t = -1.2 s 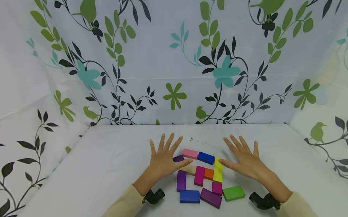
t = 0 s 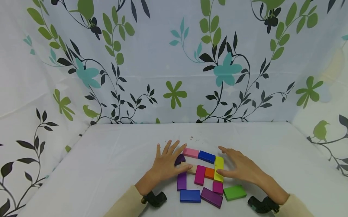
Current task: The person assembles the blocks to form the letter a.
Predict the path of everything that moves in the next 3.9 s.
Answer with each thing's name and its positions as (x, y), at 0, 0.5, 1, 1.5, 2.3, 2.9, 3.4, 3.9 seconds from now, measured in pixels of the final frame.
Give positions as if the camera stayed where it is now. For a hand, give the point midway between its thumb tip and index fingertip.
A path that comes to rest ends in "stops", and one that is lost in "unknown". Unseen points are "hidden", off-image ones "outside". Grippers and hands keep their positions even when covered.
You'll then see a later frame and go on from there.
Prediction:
long yellow block: (219, 168) (219, 168) (219, 168) (220, 168) (224, 164) (224, 161) (223, 157) (223, 153)
right hand: (215, 158) (215, 166) (215, 167) (216, 167) (220, 164) (220, 160) (220, 157) (220, 153)

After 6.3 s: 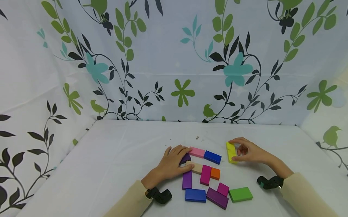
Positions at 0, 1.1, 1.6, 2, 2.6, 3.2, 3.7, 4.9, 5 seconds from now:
right hand: (228, 150) (222, 144) (218, 151) (217, 156) (216, 158) (215, 159) (214, 159) (216, 157) (216, 156)

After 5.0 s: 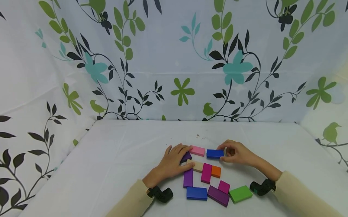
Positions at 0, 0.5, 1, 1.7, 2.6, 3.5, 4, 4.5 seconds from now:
dark blue block: (215, 154) (215, 152) (217, 147) (218, 142) (219, 140) (218, 141) (219, 140) (216, 141)
right hand: (216, 155) (217, 153) (218, 149) (219, 143) (220, 141) stops

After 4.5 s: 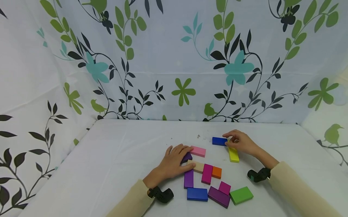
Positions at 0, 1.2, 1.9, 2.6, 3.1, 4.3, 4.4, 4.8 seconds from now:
light pink block: (198, 151) (198, 151) (198, 151) (202, 150) (202, 149) (205, 145) stops
right hand: (221, 140) (208, 150) (200, 152) (204, 150) (202, 148) (205, 143) stops

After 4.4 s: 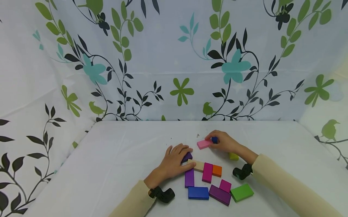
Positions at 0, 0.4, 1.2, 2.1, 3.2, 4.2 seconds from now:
small orange block: (217, 171) (217, 171) (217, 171) (217, 171) (220, 169) (232, 166)
right hand: (204, 142) (206, 143) (209, 148) (213, 164) (216, 169) (229, 166)

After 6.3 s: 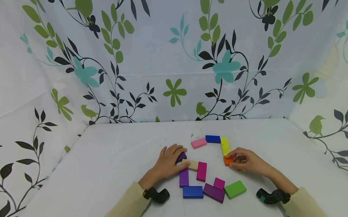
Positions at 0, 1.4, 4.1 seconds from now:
green block: (235, 189) (235, 191) (224, 168)
right hand: (226, 161) (230, 182) (221, 167)

